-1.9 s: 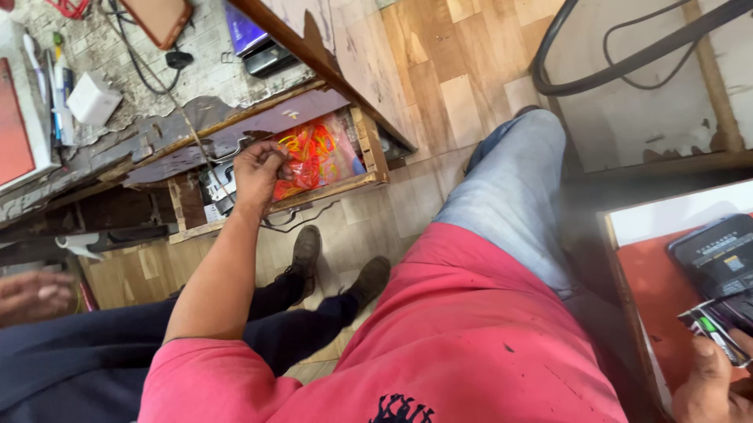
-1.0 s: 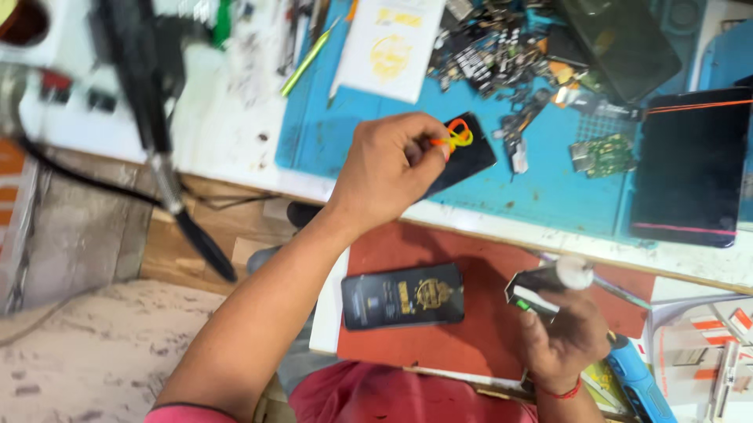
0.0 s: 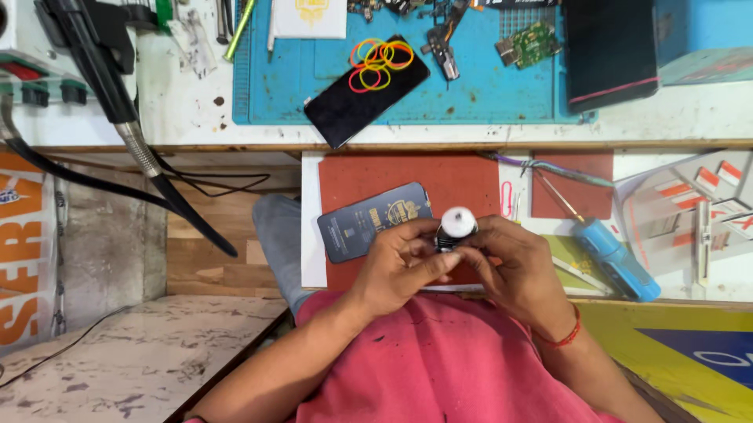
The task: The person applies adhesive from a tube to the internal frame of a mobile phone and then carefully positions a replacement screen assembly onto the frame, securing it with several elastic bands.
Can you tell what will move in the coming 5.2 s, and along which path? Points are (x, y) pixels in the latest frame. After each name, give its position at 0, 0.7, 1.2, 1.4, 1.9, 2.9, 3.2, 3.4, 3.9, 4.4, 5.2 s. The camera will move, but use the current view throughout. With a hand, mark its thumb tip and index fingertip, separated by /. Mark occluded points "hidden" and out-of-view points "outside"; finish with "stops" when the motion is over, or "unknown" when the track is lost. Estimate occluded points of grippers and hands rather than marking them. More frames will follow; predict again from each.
adhesive tube: (455, 230) (485, 214) (488, 205) (478, 198) (473, 204) (477, 220) (460, 200) (457, 204) (408, 280) (394, 294) (383, 297)
dark phone frame: (375, 224) (375, 224) (379, 228) (375, 226) (374, 227) (375, 231) (379, 225) (376, 226) (384, 237) stops
left hand: (443, 250)/(447, 231) (496, 242)/(495, 238) (383, 248)/(374, 183) (375, 267)/(366, 186) (374, 266)/(362, 197) (371, 259)/(360, 207) (381, 253)/(354, 209) (379, 254)/(346, 216) (381, 255)/(348, 209) (387, 251)/(356, 204) (386, 250)/(353, 198)
right hand: (463, 249)/(466, 243) (500, 238)/(511, 200) (496, 207)/(489, 193) (484, 203)/(480, 187) (479, 209)/(474, 194) (484, 222)/(474, 206) (467, 200)/(462, 184) (459, 206)/(461, 194) (401, 288)/(405, 266) (392, 297)/(390, 281) (387, 300)/(380, 290)

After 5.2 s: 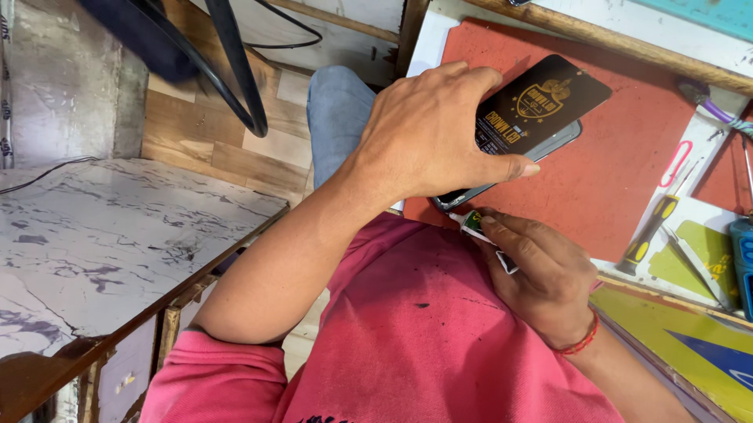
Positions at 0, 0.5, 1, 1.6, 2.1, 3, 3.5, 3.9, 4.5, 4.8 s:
adhesive tube: (485, 233) (490, 233) (497, 229) (507, 225) (513, 223) (527, 219) (539, 214) (550, 206) (552, 209) (541, 209)
replacement screen with gold logo: (528, 118) (525, 117) (527, 115) (527, 116) (527, 115) (523, 118) (522, 119) (521, 119) (515, 122) (513, 123)
right hand: (485, 238)/(489, 223) (491, 237)/(496, 223) (496, 234)/(500, 217) (505, 230)/(511, 214) (513, 229)/(521, 211) (528, 222)/(538, 205) (534, 215)/(549, 202) (545, 206)/(565, 196) (556, 212)/(571, 195) (542, 214)/(552, 196)

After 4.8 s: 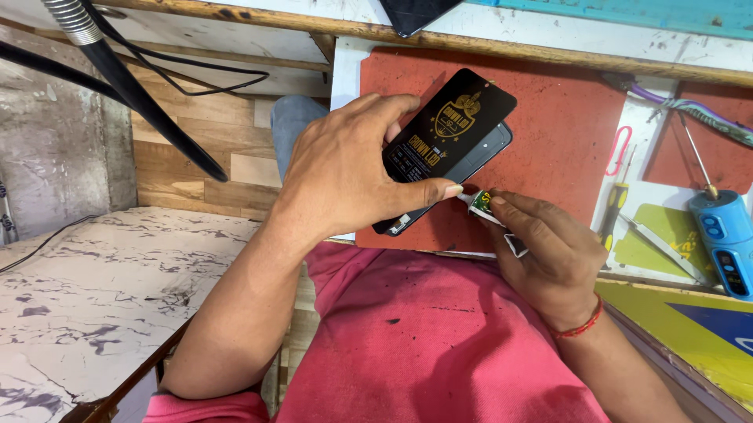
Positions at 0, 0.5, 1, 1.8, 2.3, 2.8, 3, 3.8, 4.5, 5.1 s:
adhesive tube: (492, 214) (500, 207) (509, 200) (520, 194) (529, 187) (536, 184) (537, 184) (545, 176) (652, 172) (541, 160)
right hand: (496, 218)/(498, 201) (504, 211)/(510, 194) (507, 202)/(514, 187) (516, 196)/(529, 181) (523, 189)/(539, 176) (525, 184)/(545, 175) (530, 185)/(550, 171) (539, 176)/(559, 165) (626, 182)/(639, 168) (535, 158)/(550, 146)

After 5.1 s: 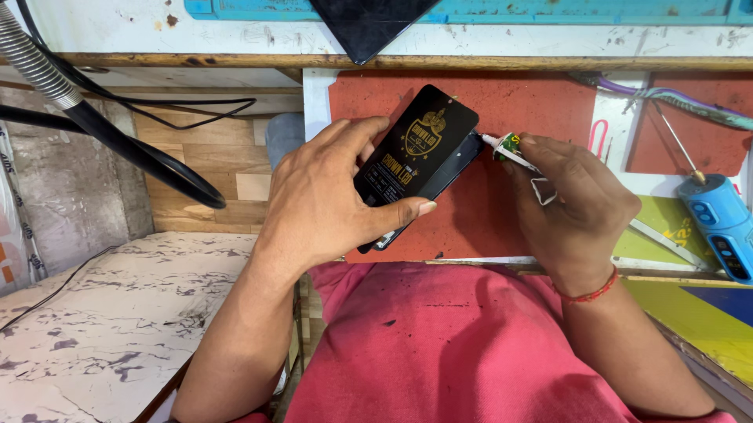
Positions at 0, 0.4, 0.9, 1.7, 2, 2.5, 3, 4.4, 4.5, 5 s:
adhesive tube: (519, 159) (515, 157) (516, 160) (521, 169) (521, 172) (574, 173) (574, 173) (674, 210) (717, 201) (702, 177)
replacement screen with gold logo: (412, 154) (411, 153) (412, 153) (411, 154) (412, 155) (402, 152) (402, 160) (390, 156) stops
left hand: (422, 210)/(385, 119) (424, 212)/(387, 121) (424, 212)/(387, 121) (423, 214)/(385, 120) (424, 212)/(384, 122) (421, 197)/(371, 126) (419, 198)/(374, 129) (606, 204)/(603, 161) (573, 181)/(561, 144) outside
right hand: (513, 157)/(525, 145) (518, 155)/(521, 143) (518, 163)/(523, 147) (525, 170)/(529, 155) (528, 175)/(529, 157) (556, 168)/(580, 158) (556, 179)/(575, 153) (653, 219)/(675, 188) (691, 203)/(711, 184) (683, 181)/(693, 166)

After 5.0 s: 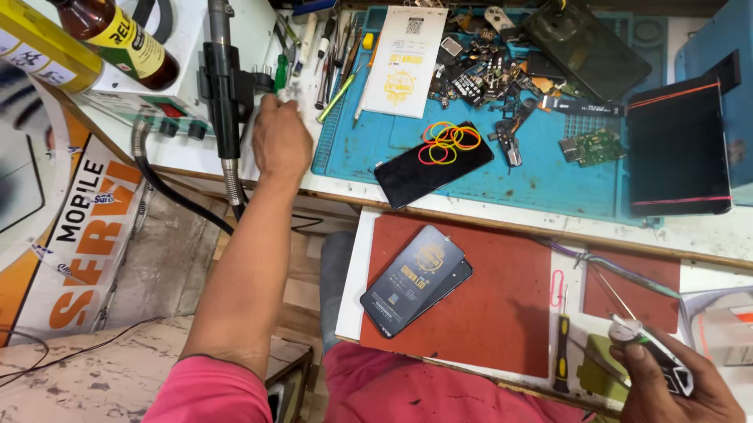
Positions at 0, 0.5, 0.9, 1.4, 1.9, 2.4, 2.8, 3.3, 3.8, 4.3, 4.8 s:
adhesive tube: (651, 349) (553, 298) (544, 306) (531, 309) (559, 309) (511, 264) (483, 259) (515, 282) (565, 314) hidden hidden
replacement screen with gold logo: (412, 280) (412, 280) (412, 280) (412, 280) (412, 280) (427, 288) (426, 287) (434, 293) (433, 295) (427, 300) (429, 302)
stained white cloth: (286, 108) (505, 253) (521, 272) (498, 292) (411, 180) (346, 141) stops
left hand: (292, 113)/(293, 101) (476, 276)/(485, 250) (491, 282)/(493, 277) (488, 282)/(484, 276) (382, 183)/(391, 180) (442, 316)/(407, 255) (446, 312)/(415, 252) (445, 316)/(423, 253) (447, 317)/(424, 254) (442, 319)/(416, 261) (435, 330)/(415, 260)
right hand: (636, 348)/(644, 339) (535, 305)/(544, 281) (528, 314)/(541, 286) (526, 312)/(544, 294) (544, 311)/(554, 291) (504, 262)/(505, 248) (473, 260)/(478, 244) (502, 285)/(510, 271) (549, 323)/(565, 296) (458, 318)/(405, 247) (460, 316)/(406, 250)

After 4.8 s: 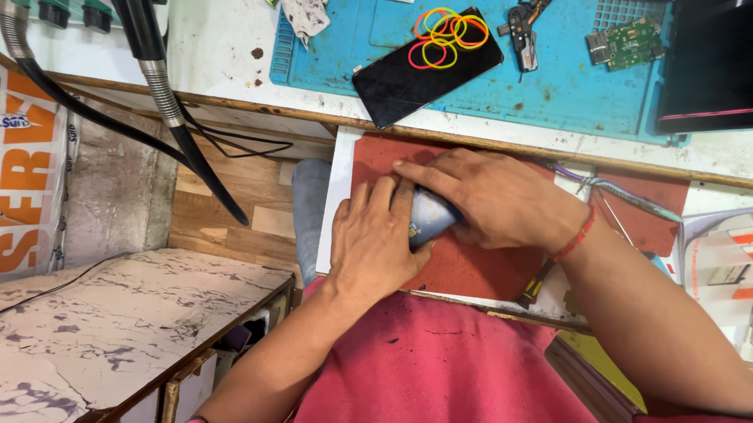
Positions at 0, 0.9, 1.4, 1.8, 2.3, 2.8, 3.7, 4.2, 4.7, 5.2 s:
adhesive tube: hidden (576, 225) (576, 225) (576, 225) (576, 225) (576, 225) (576, 225) (576, 225) (463, 271) (412, 260)
replacement screen with gold logo: (421, 219) (462, 235) (429, 224) (422, 218) (402, 232) (415, 188) (408, 220) (422, 219) (411, 213) (410, 214)
dark phone frame: (424, 222) (452, 237) (423, 228) (410, 227) (397, 245) (419, 199) (420, 215) (419, 209) (430, 203) (433, 209)
left hand: (428, 247)/(406, 172) (416, 255)/(460, 202) (417, 233)/(440, 233) (416, 248)/(425, 251) (431, 270)/(417, 259) (395, 257)/(396, 248) (398, 248)/(409, 159) (399, 242)/(401, 158) (406, 236)/(407, 152) (407, 231)/(408, 159)
right hand: (456, 232)/(396, 160) (463, 274)/(484, 182) (454, 299)/(488, 213) (479, 199)/(432, 155) (446, 219)/(394, 193) (448, 224)/(405, 145) (447, 238)/(440, 151) (579, 242)/(627, 224) (456, 273)/(484, 260) (415, 262)/(418, 259)

